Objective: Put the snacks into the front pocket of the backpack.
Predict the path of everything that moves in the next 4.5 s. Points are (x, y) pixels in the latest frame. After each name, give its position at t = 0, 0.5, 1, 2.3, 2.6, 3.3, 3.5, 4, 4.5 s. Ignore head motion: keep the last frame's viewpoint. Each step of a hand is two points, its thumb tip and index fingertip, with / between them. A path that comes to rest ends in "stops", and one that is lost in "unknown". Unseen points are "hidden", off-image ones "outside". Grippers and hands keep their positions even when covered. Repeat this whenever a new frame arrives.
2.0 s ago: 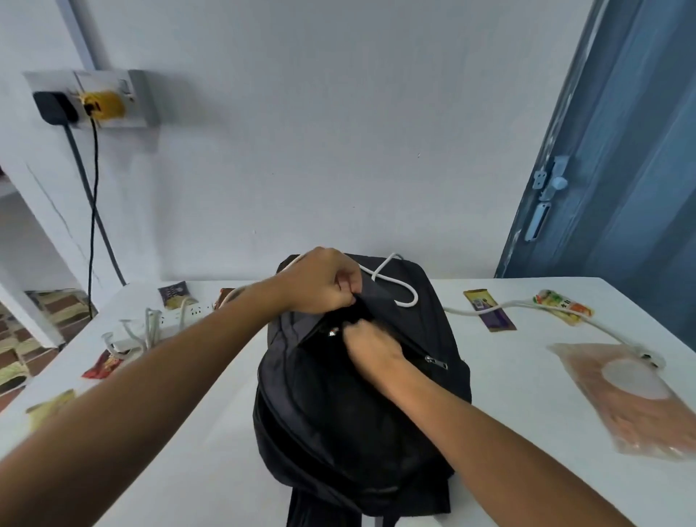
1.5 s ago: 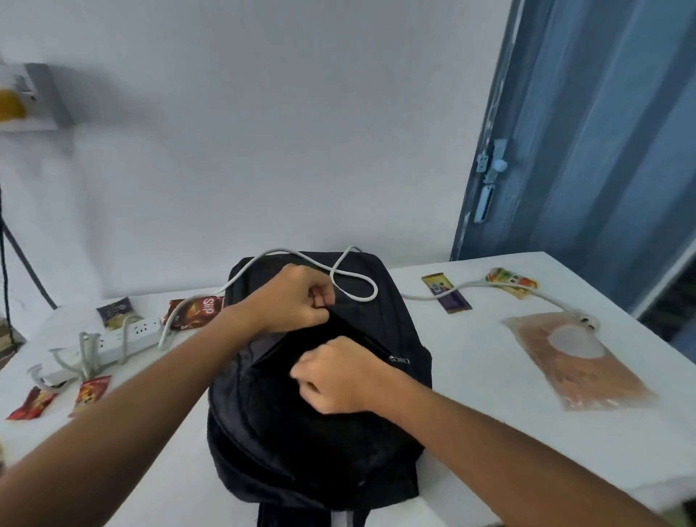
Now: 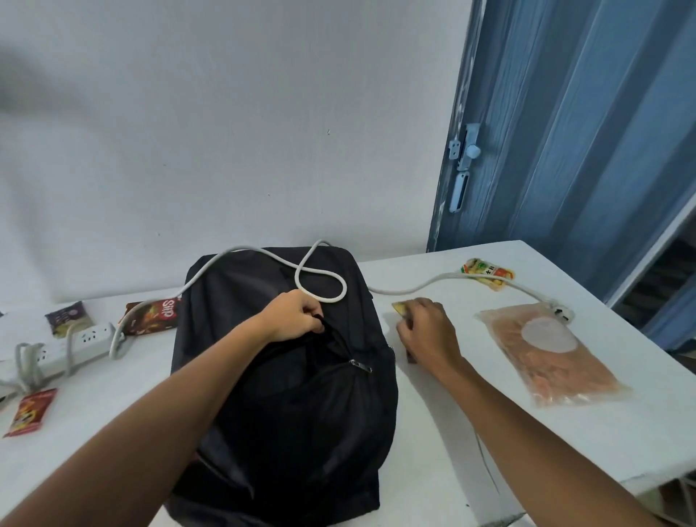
black backpack: (285, 391) (281, 398) (277, 401) (279, 341) (284, 345) (292, 376) (287, 387) (275, 401) (268, 405)
purple and yellow snack packet: (403, 315) (273, 394) hidden hidden hidden hidden hidden hidden hidden
yellow snack pouch with green and orange stripes: (487, 274) (487, 274) (487, 274) (477, 263) (473, 262) (388, 237) (341, 251) (272, 373) (243, 355)
left hand: (321, 328)/(318, 329) (282, 316)/(291, 310) (282, 300)/(291, 299) (347, 346)/(363, 339) (362, 334)/(364, 334) (338, 342)/(357, 321) (295, 362)/(312, 325) (256, 299)/(260, 299) (250, 291)/(260, 289)
right hand: (409, 315)/(408, 308) (290, 394)/(278, 379) (257, 313)/(249, 308) (490, 265)/(485, 258) (483, 264)/(487, 254) (396, 234)/(403, 215) (348, 241)/(356, 218) (275, 354)/(263, 329) (248, 307)/(243, 303)

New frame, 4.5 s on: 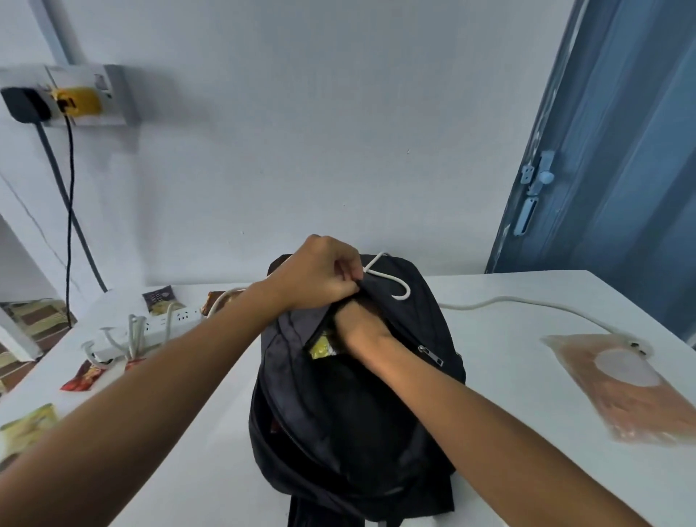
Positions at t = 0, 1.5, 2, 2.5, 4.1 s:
black backpack: (357, 391) (353, 375) (356, 392) (354, 402) (358, 396)
yellow snack pouch with green and orange stripes: (325, 346) (336, 363) stops
clear bag of orange snacks: (625, 386) (587, 356) (421, 288) (400, 371) (325, 331)
left hand: (347, 286)/(357, 285) (399, 333)/(395, 332) (371, 345)/(369, 329) (355, 314)/(358, 315) (359, 270)/(354, 276)
right hand: (334, 302)/(326, 299) (582, 379)/(615, 342) (441, 322)/(441, 264) (431, 372)/(380, 348) (325, 289)/(327, 282)

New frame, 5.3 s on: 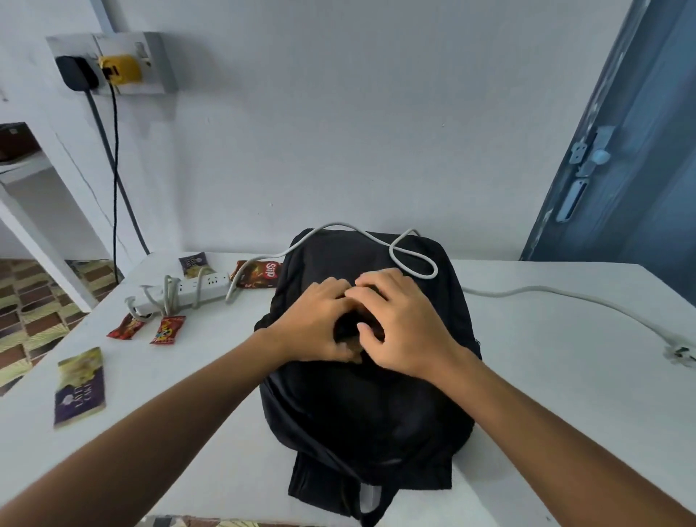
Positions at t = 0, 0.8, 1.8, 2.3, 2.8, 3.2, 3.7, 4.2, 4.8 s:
black backpack: (368, 364) (392, 345) (370, 360) (375, 360) (379, 358) (377, 354) stops
purple and yellow snack packet: (79, 386) (79, 386) (277, 268) (388, 321) (391, 325) stops
small red snack packet: (167, 329) (167, 329) (167, 329) (167, 329) (167, 329) (179, 328) (193, 327) (362, 307) hidden
left hand: (362, 349)/(363, 316) (162, 359)/(155, 349) (259, 271)/(273, 263) (368, 317)/(372, 312) (410, 344)/(399, 322) (188, 306)/(189, 296) (181, 333)/(197, 326) (355, 326)/(356, 326) (370, 308)/(374, 298)
right hand: (362, 324)/(352, 290) (287, 312)/(297, 287) (350, 296)/(332, 262) (356, 258)/(334, 249) (367, 288)/(343, 276) (353, 292)/(322, 273) (358, 287)/(330, 269) (349, 276)/(330, 265) (354, 268)/(334, 262)

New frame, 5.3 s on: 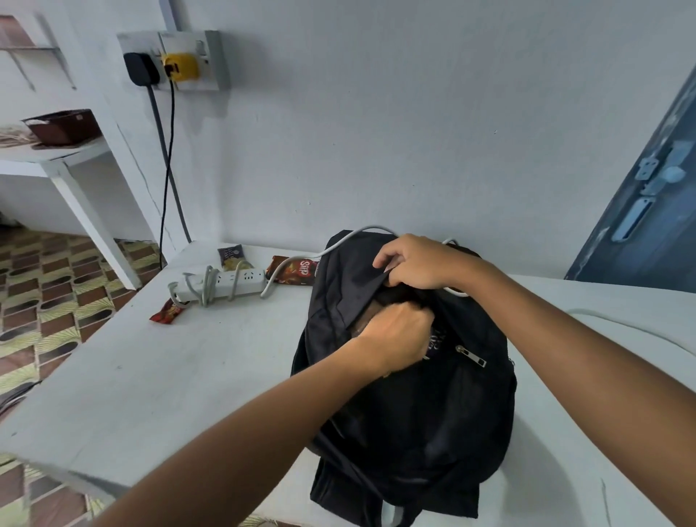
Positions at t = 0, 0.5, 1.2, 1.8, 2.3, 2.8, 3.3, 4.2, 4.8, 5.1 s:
black backpack: (405, 369) (413, 367) (404, 362) (402, 371) (406, 371) (412, 369) (408, 363) (404, 350) (407, 367) (407, 369)
small red snack packet: (167, 312) (167, 312) (183, 311) (323, 295) hidden hidden hidden hidden hidden hidden
brown Sip snack packet: (291, 271) (291, 271) (291, 271) (291, 271) (291, 271) (291, 271) (291, 271) (307, 281) (271, 314) (315, 291)
left hand: (423, 319)/(415, 321) (246, 281)/(253, 280) (173, 327)/(172, 329) (296, 311)/(301, 308) (383, 355)/(399, 342) (423, 310)/(416, 312) (299, 266)/(302, 272) (318, 310)/(315, 282) (267, 288)/(265, 304) (297, 269)/(303, 274)
right hand: (388, 281)/(372, 268) (381, 293)/(358, 284) (374, 290)/(365, 291) (374, 294)/(359, 286) (395, 271)/(377, 283) (387, 277)/(380, 277) (381, 285)/(378, 292) (381, 282)/(377, 293) (381, 284)/(376, 294) (389, 278)/(380, 283)

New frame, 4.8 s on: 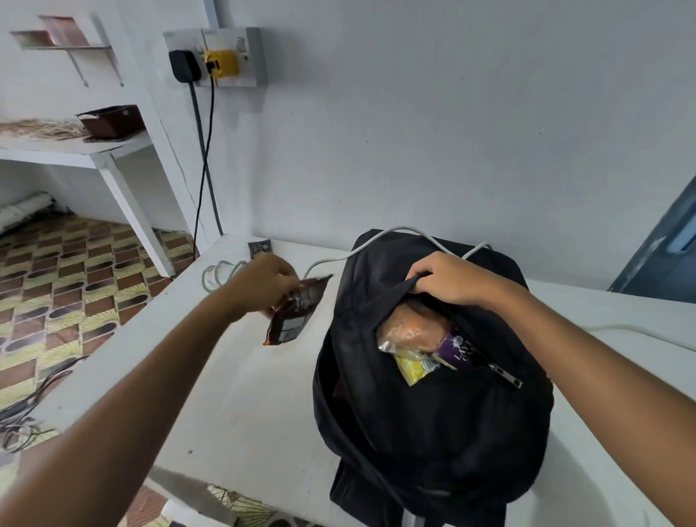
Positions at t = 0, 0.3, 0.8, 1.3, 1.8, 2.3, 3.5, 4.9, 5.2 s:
black backpack: (433, 375) (433, 378) (436, 375) (434, 381) (434, 380) (437, 383) (439, 374) (417, 351) (418, 358)
brown Sip snack packet: (297, 311) (343, 293) (429, 331) (450, 333) (450, 345) (453, 348) hidden hidden hidden
small dark purple and gold sachet: (260, 249) (260, 249) (260, 249) (260, 249) (260, 249) (260, 249) (260, 249) (260, 240) (273, 241)
left hand: (294, 285)/(292, 300) (326, 269)/(332, 274) (397, 334)/(425, 316) (426, 320)/(443, 302) (432, 314)/(414, 284) (437, 346)/(445, 314) (431, 344)/(442, 340) (275, 266)/(264, 258) (272, 257)/(271, 254)
right hand: (410, 288)/(404, 297) (418, 281)/(409, 286) (418, 280)/(405, 284) (429, 262)/(406, 270) (429, 263)/(407, 267) (428, 271)/(405, 271) (419, 294)/(407, 290) (398, 310)/(394, 307) (407, 317)/(399, 306)

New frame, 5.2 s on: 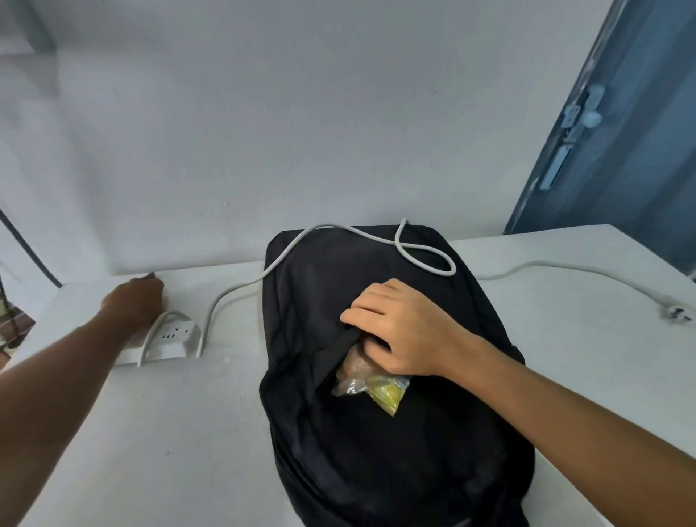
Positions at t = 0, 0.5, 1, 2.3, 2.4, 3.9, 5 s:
black backpack: (394, 380) (399, 387) (405, 394) (420, 402) (419, 399) (405, 384) (436, 440)
small dark purple and gold sachet: (149, 277) (162, 293) (310, 237) hidden hidden hidden hidden
left hand: (156, 300)/(153, 295) (149, 282)/(146, 273) (274, 225)/(293, 212) (429, 356)/(417, 323) (432, 358)/(414, 333) (378, 393)/(390, 349) (392, 407)/(386, 407)
right hand: (367, 337)/(351, 323) (376, 339)/(348, 319) (400, 315)/(374, 285) (410, 317)/(395, 304) (406, 327)/(395, 314) (426, 342)/(400, 283) (478, 394)/(483, 396)

